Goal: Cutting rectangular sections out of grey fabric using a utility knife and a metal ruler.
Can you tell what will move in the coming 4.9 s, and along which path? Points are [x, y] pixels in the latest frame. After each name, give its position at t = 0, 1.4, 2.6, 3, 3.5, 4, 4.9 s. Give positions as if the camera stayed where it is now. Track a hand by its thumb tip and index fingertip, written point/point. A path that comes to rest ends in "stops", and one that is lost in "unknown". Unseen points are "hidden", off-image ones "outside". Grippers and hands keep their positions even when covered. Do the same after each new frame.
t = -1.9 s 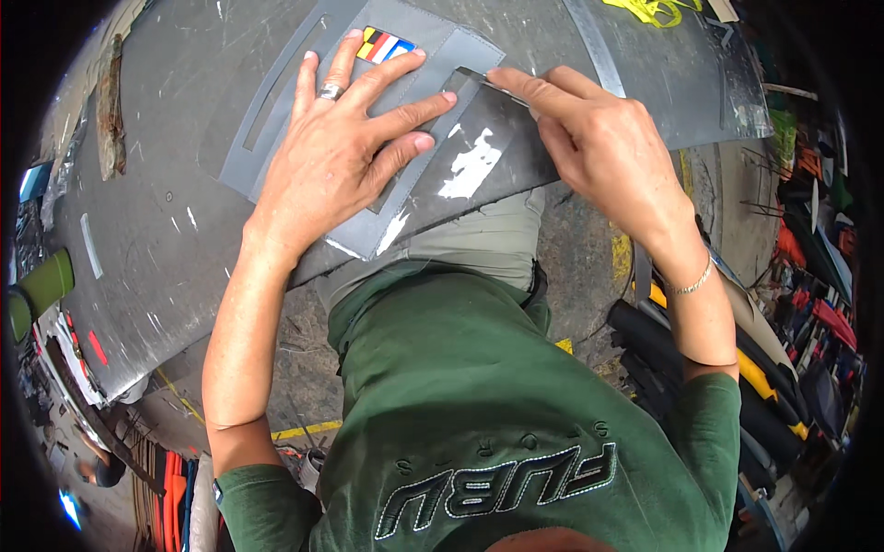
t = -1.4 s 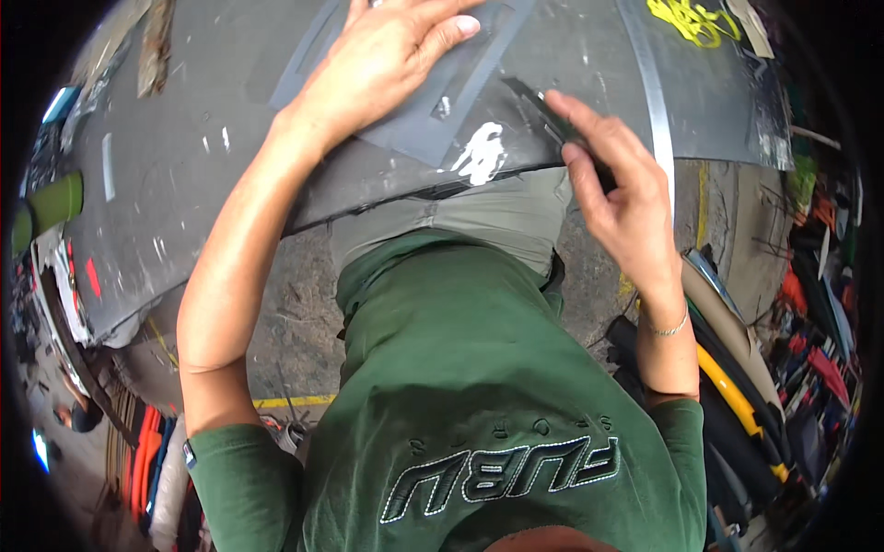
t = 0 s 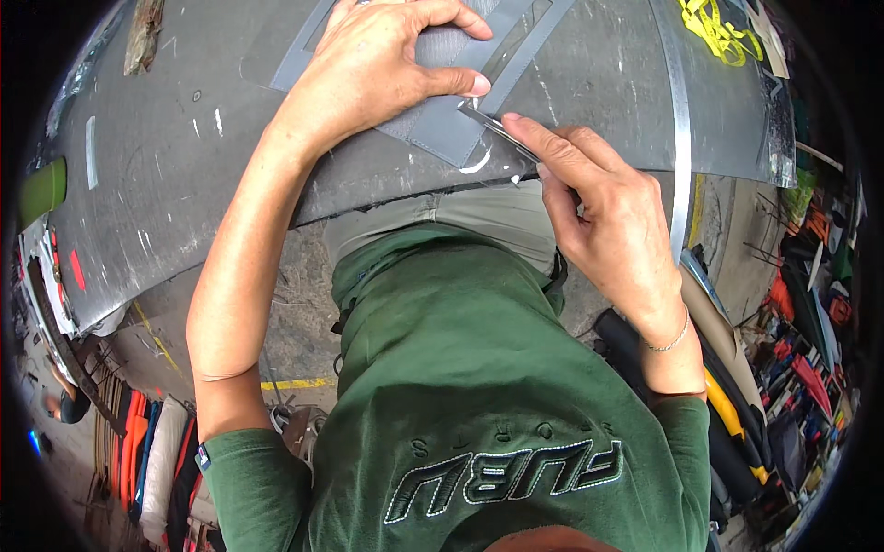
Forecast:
utility knife: [508, 135] [614, 182] [631, 221] [676, 91] [657, 34] [734, 36] [572, 146]
grey fabric panel with two slots: [435, 55] [438, 76] [482, 180] [461, 132] [474, 113] [426, 17] [484, 55]
left hand: [487, 91]/[486, 35] [469, 97]/[495, 66] [309, 117]/[314, 122] [211, 13]/[230, 7] [209, 265]/[209, 237] [317, 34]/outside [438, 110]/[456, 93]
right hand: [562, 184]/[520, 126] [577, 200]/[581, 176] [580, 211]/[597, 231] [616, 86]/[635, 94] [606, 37]/[624, 31] [666, 14]/[686, 24] [566, 145]/[560, 124]

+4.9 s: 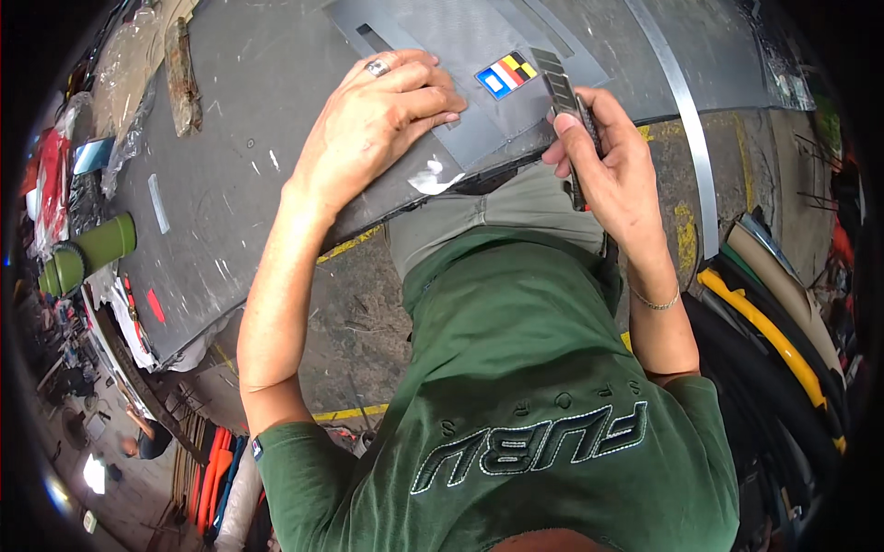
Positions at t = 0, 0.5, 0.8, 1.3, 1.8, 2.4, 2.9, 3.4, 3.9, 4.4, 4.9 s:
utility knife: [570, 117] [560, 112] [567, 152] [605, 123] [571, 164] [624, 150] [655, 116] [627, 127] [620, 131] [627, 132] [627, 134]
grey fabric panel with two slots: [467, 62] [464, 75] [466, 78] [462, 48] [472, 49] [486, 60] [496, 55] stops
left hand: [448, 117]/[459, 100] [448, 142]/[452, 127] [466, 149]/[461, 137] [543, 102]/[531, 92] [539, 103]/[529, 92] [498, 186]/[490, 178] [480, 100]/[498, 61] [587, 84]/[626, 62] [588, 123]/[635, 70] unknown
right hand: [562, 117]/[556, 102] [553, 114]/[556, 94] [534, 162]/[547, 157] [613, 129]/[614, 98] [577, 150]/[590, 131] [606, 144]/[623, 133] [625, 108]/[642, 97] [627, 126]/[624, 85] [621, 124]/[608, 85] stops

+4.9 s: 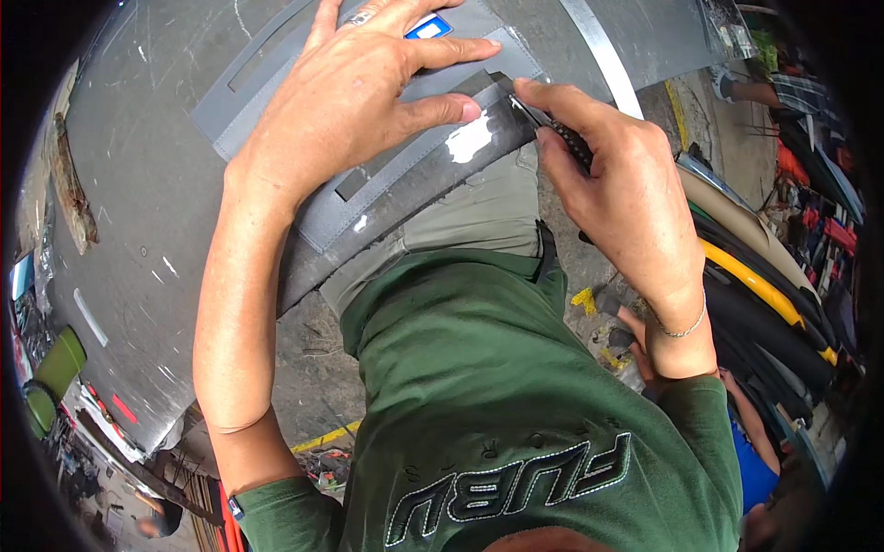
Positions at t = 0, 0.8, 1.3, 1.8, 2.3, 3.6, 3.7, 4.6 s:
utility knife: [552, 128] [612, 20] [628, 32] stops
grey fabric panel with two slots: [366, 108] [369, 91] [387, 131] [403, 166] [394, 125] [465, 100] [585, 28] outside
left hand: [503, 156]/[559, 67] [487, 56]/[515, 13] outside/[377, 4] [388, 41]/[345, 53] outside/[327, 31] outside unknown
right hand: [556, 133]/[530, 88] [619, 27]/outside [526, 8]/outside [499, 49]/[473, 46] [680, 135]/[577, 146] [698, 152]/[644, 119] [732, 173]/[695, 143] [692, 127]/[681, 122]

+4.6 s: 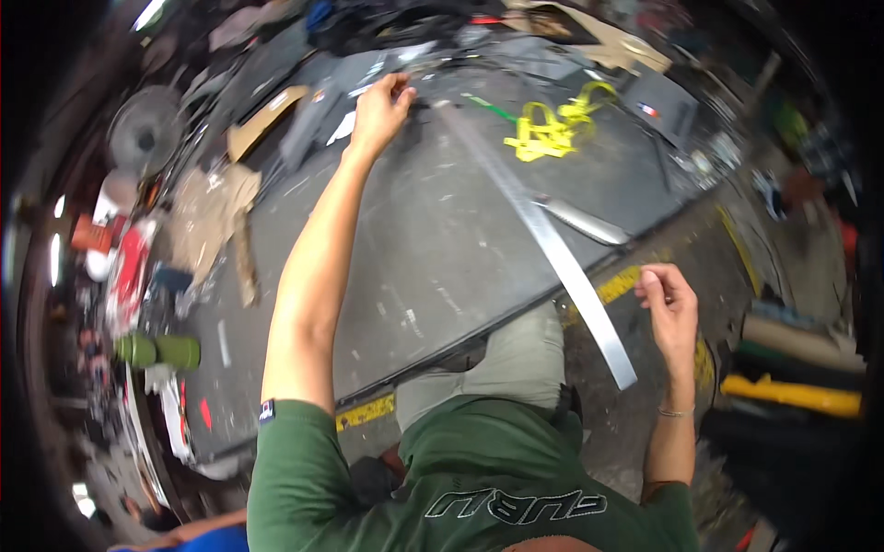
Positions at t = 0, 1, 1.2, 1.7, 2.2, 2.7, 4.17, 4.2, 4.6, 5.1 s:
utility knife: [583, 221] [561, 201] [588, 221] [630, 296] [612, 321] [611, 328] [557, 362] [558, 358] [537, 335] [534, 322]
long metal ruler: [539, 228] [539, 228] [539, 228] [539, 228] [531, 220] [543, 247] [470, 289] [471, 289] [475, 296] [469, 289]
grey fabric panel with flag patch: hidden hidden hidden [368, 204] [337, 190] [364, 238] [422, 289] stops
grey fabric panel with flag patch: [312, 119] [290, 145] [286, 146] [312, 207] [281, 207] [291, 210] stops
left hand: [418, 89]/[410, 76] [330, 157]/[314, 145] [310, 154]/[307, 154] [305, 263]/[317, 253] [344, 206]/[317, 186] [349, 297]/[345, 284] [438, 276]/[388, 232] [438, 275]/[389, 231] [448, 266]/[415, 212] [445, 265]/[413, 206]
right hand: [651, 274]/[645, 273] [588, 227]/[593, 196] [595, 236]/[602, 202] [610, 309]/[635, 303] [599, 335]/[618, 301] [597, 337]/[606, 317] [535, 378]/[535, 367] [536, 373]/[536, 362] [518, 346]/[518, 334] [511, 340]/[509, 341]

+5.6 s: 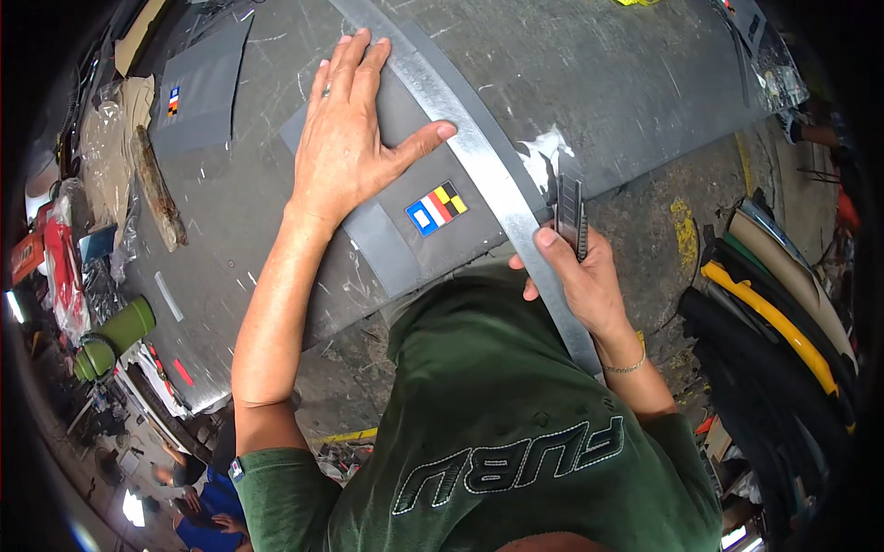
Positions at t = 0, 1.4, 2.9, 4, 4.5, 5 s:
utility knife: [569, 214] [563, 198] [565, 203] [569, 207] [567, 203] [561, 194]
right hand: [542, 230]/[535, 243] [535, 222]/[525, 229] [538, 223]/[531, 231] [541, 228]/[532, 235] [538, 226]/[530, 234] [534, 220]/[524, 227]

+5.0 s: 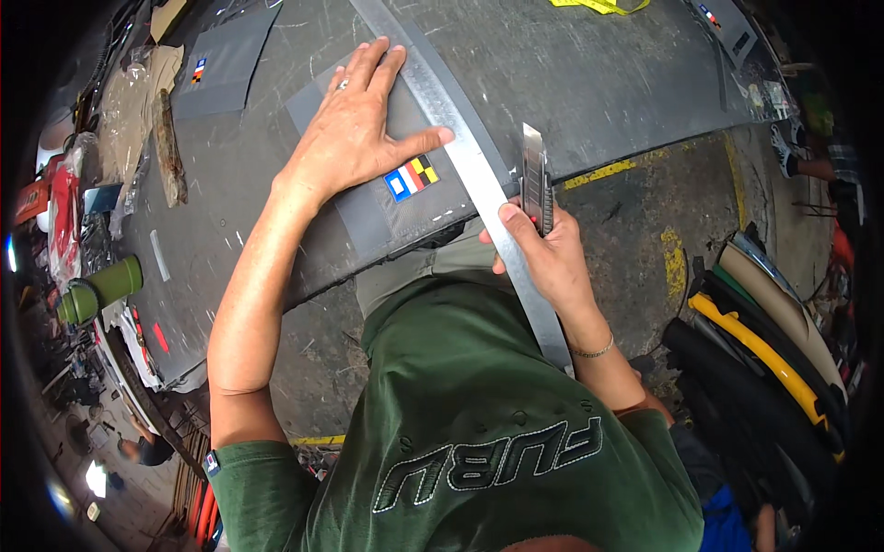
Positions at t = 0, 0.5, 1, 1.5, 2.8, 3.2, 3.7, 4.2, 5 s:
utility knife: [536, 184] [537, 183] [572, 183] [446, 72] [448, 70] [461, 92] [510, 169] [520, 191] [556, 72]
long metal ruler: [472, 166] [474, 166] [478, 169] [468, 149] [497, 168] [478, 169] [488, 177] [489, 181] [489, 186]
left hand: [447, 137]/[400, 51] [451, 145]/[401, 47] [460, 149]/[401, 47] [462, 143]/[408, 48] [458, 140]/[420, 70] [463, 142]/[408, 59] [456, 137]/[409, 52] unknown
right hand: [508, 204]/[500, 214] [508, 203]/[500, 211] [560, 205]/[581, 161] [481, 113]/[464, 56] [482, 95]/[454, 50] [499, 129]/[470, 75] [541, 215]/[517, 142] [553, 242]/[530, 171] outside

